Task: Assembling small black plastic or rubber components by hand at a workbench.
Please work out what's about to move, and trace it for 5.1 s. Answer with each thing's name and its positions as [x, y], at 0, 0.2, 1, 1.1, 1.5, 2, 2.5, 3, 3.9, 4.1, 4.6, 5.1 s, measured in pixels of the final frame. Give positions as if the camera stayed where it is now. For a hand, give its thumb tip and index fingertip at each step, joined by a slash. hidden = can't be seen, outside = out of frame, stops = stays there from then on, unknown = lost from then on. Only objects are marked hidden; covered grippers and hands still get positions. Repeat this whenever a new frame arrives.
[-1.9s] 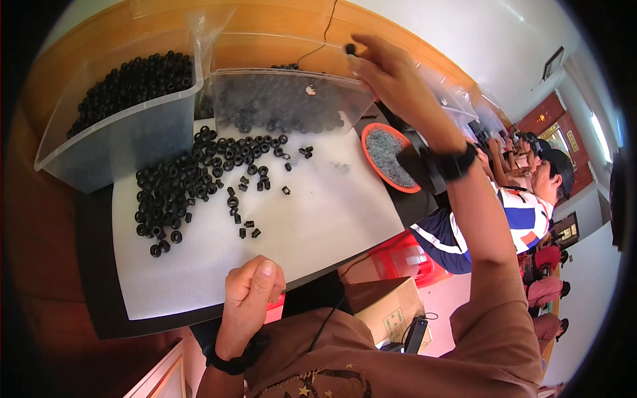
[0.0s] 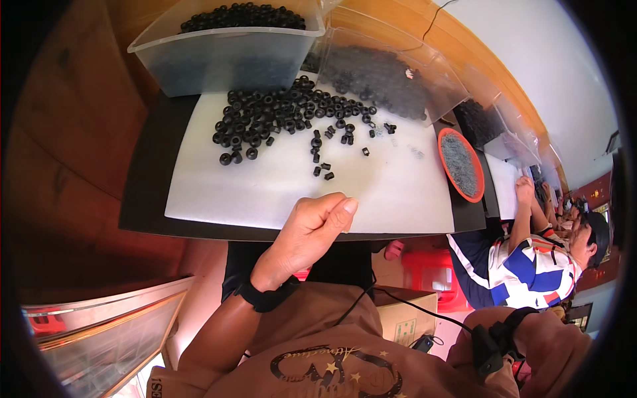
small black plastic plunger: [365, 151] [365, 151] [365, 151] [365, 151] [365, 151] [365, 151] [365, 151] [365, 151] [365, 151] [365, 151] [365, 153] [367, 170]
left hand: [355, 201]/[336, 230] [355, 201]/[336, 230] [345, 203]/[332, 232] [345, 204]/[332, 233] [344, 211]/[331, 233] [344, 212]/[331, 234] [347, 207]/[332, 233] [342, 206]/[329, 232] [340, 208]/[327, 233] [340, 208]/[327, 233] [342, 208]/[330, 232] [344, 202]/[335, 226]

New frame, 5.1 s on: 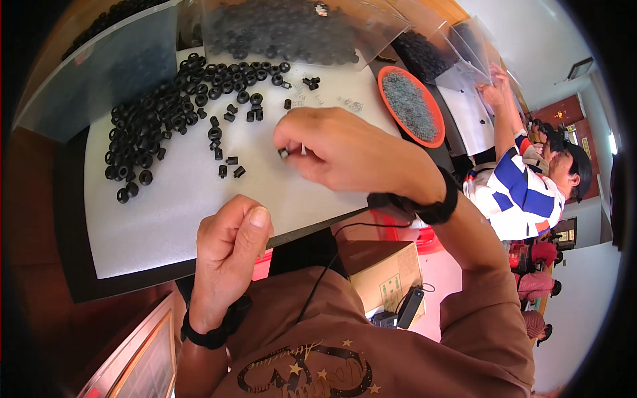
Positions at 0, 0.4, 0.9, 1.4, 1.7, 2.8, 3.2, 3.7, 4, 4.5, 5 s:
small black plastic plunger: [284, 153] [270, 175] [250, 206] [267, 132] [269, 140] stops
round black plastic shell: [256, 99] [256, 99] [256, 99] [256, 99] [256, 99] [256, 99] [256, 99] [256, 99] [266, 103] [273, 173] [248, 197]
left hand: [260, 210]/[262, 237] [243, 197]/[263, 210] [228, 194]/[254, 226] [250, 202]/[265, 229] [256, 211]/[266, 234] stops
right hand: [301, 157]/[291, 147] [269, 220]/[252, 205] [267, 214]/[272, 202] [282, 139]/[291, 131] [288, 126]/[281, 108] [284, 102]/[263, 95] [281, 106]/[263, 95] [315, 108]/[305, 104] [281, 112]/[267, 102] [288, 188]/[282, 168] [260, 207]/[253, 188]

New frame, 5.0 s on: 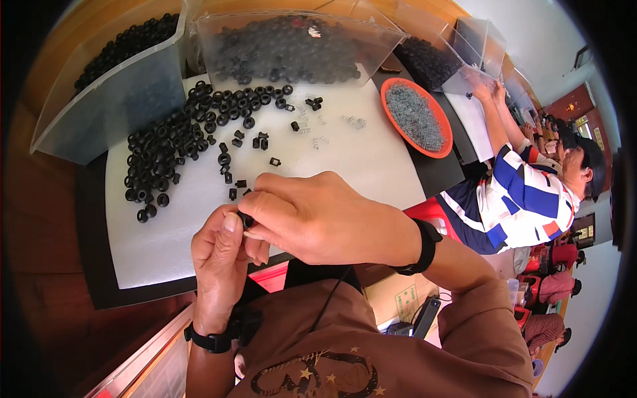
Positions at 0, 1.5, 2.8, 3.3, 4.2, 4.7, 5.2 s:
round black plastic shell: [245, 220] [239, 237] [232, 246] [211, 232] [227, 239] [222, 234] [238, 233]
left hand: [224, 213]/[256, 217] [248, 228]/[263, 241] [248, 230]/[264, 245] [226, 219]/[259, 228] [240, 226]/[266, 234] [233, 226]/[261, 235] [234, 229]/[259, 236]
right hand: [264, 225]/[257, 209] [327, 105]/[321, 105] [278, 115]/[260, 110] [278, 119]/[267, 116] [235, 134]/[223, 132] [301, 124]/[297, 126] [339, 142]/[331, 134]

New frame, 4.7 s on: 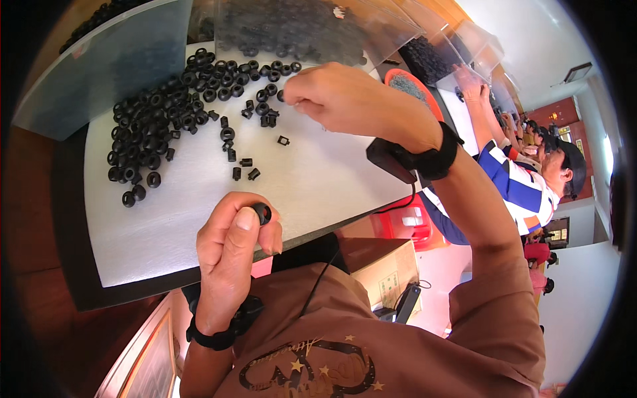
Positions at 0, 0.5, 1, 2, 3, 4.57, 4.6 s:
small black plastic plunger: [283, 140] [283, 140] [283, 140] [283, 140] [275, 143] [281, 226] [281, 225]
round black plastic shell: [261, 213] [260, 217] [247, 200] [232, 194] [246, 206] [265, 223] [266, 223]
small metal spring: hidden [327, 124] [317, 141] [235, 192] [249, 206] hidden hidden
left hand: [245, 207]/[272, 217] [247, 210]/[269, 218] [228, 193]/[257, 199] [207, 191]/[248, 186] [219, 191]/[253, 213] [248, 205]/[270, 227] [248, 205]/[270, 227]
right hand: [309, 103]/[305, 105] [343, 125]/[336, 117] [325, 146]/[318, 140] [269, 225]/[244, 177] [288, 154]/[286, 143] [299, 232]/[305, 215] [299, 232]/[306, 215]

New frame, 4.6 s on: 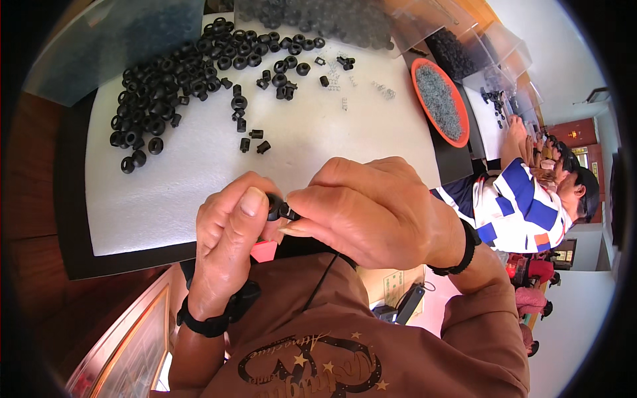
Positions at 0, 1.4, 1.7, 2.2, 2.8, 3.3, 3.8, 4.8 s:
small black plastic plunger: [290, 212] hidden hidden hidden hidden [279, 201] [275, 177] [281, 178]
round black plastic shell: [273, 207] [285, 227] [281, 219] [279, 220] [281, 209] [270, 200] [262, 176] [257, 178]
left hand: [254, 185]/[278, 212] [265, 195]/[266, 239] [266, 186]/[268, 237] [271, 191]/[278, 229] [268, 176]/[282, 220] [245, 164]/[274, 208] [232, 153]/[279, 180] [229, 157]/[269, 191]
right hand: [309, 222]/[320, 203] [287, 241]/[292, 213] [282, 240]/[268, 203] [280, 237]/[285, 204] [279, 224]/[281, 197] [280, 221]/[268, 164] [292, 198]/[290, 172] [302, 185]/[289, 179]

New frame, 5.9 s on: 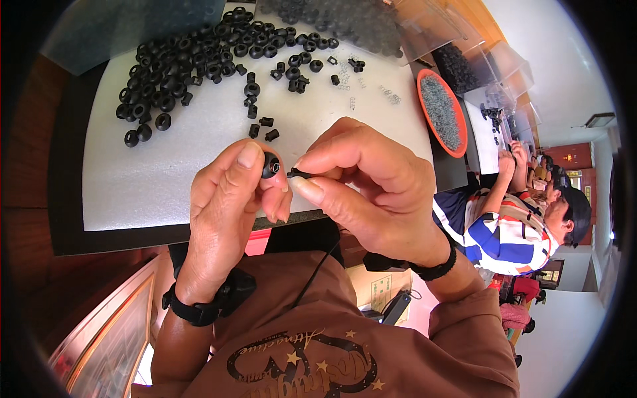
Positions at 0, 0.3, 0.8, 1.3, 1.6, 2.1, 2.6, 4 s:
small black plastic plunger: [297, 174] [293, 175] [289, 181] [288, 192] [286, 200] [293, 208] [297, 215] hidden
round black plastic shell: [269, 165] [275, 166] [281, 175] [281, 184] [278, 191] [281, 197] [288, 202] [279, 185]
left hand: [244, 139]/[279, 180] [250, 139]/[280, 182] [260, 145]/[275, 194] [257, 146]/[273, 199] [256, 149]/[274, 201] [257, 161]/[276, 209] [266, 169]/[275, 215] [259, 145]/[273, 209]
right hand: [317, 179]/[313, 180] [307, 194]/[304, 175] [317, 192]/[311, 182] [305, 207]/[302, 193] [306, 211]/[305, 204] [299, 223]/[303, 195] [313, 225]/[313, 204] [275, 195]/[278, 180]

